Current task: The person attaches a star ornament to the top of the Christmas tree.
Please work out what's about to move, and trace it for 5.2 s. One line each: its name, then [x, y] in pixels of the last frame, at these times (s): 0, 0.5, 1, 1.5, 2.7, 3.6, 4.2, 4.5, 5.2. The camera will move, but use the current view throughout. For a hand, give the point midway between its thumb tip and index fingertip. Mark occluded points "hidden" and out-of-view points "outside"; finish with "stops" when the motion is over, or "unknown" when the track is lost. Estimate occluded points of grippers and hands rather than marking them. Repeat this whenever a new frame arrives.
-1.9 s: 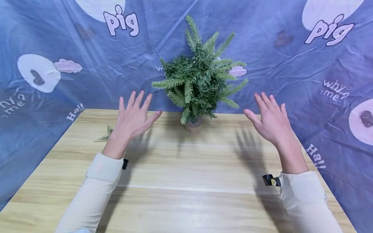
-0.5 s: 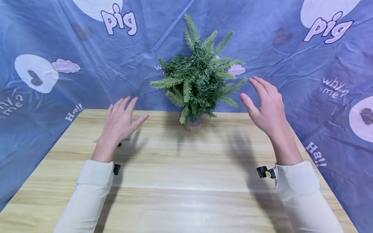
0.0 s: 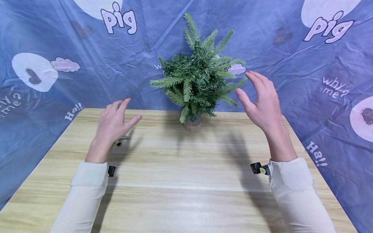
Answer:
gold star tree topper: [114, 136] [114, 136] [114, 136] [114, 136] [114, 136] [114, 134] [113, 132] [114, 129] [111, 122]
left hand: [136, 106] [127, 110] [119, 114] [114, 120] [114, 134] [110, 139] [109, 136] [110, 134] [108, 127]
right hand: [246, 80] [239, 77] [232, 75] [231, 73] [219, 66] [220, 67] [222, 69] stops

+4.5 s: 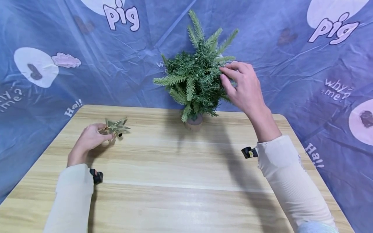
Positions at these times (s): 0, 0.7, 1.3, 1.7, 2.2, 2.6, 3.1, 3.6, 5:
gold star tree topper: [115, 127] [113, 120] [115, 114] [116, 110] [118, 104] [121, 100] [123, 95] [126, 89] [133, 72]
left hand: [111, 131] [110, 124] [112, 119] [113, 116] [116, 110] [120, 107] [122, 102] [125, 97] [133, 80]

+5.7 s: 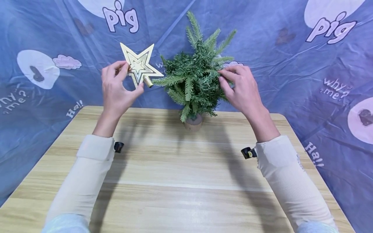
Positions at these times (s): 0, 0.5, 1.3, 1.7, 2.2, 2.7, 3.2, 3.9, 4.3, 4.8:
gold star tree topper: [138, 65] [144, 59] [152, 50] [155, 45] [161, 38] [168, 33] [172, 30] [179, 24] [182, 22] [180, 17]
left hand: [138, 71] [144, 65] [152, 55] [155, 50] [161, 43] [168, 38] [172, 35] [181, 29] [184, 27] [183, 23]

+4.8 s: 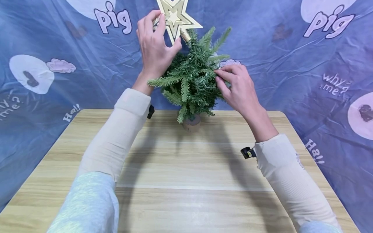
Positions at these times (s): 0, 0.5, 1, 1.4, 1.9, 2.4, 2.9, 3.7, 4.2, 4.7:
gold star tree topper: [173, 16] [176, 16] [178, 16] [181, 19] [181, 20] [183, 20] [184, 23] [185, 26] [184, 25] [188, 23]
left hand: [176, 22] [178, 22] [180, 21] [183, 25] [182, 31] [182, 30] [182, 32] [182, 33] [182, 35] [184, 32]

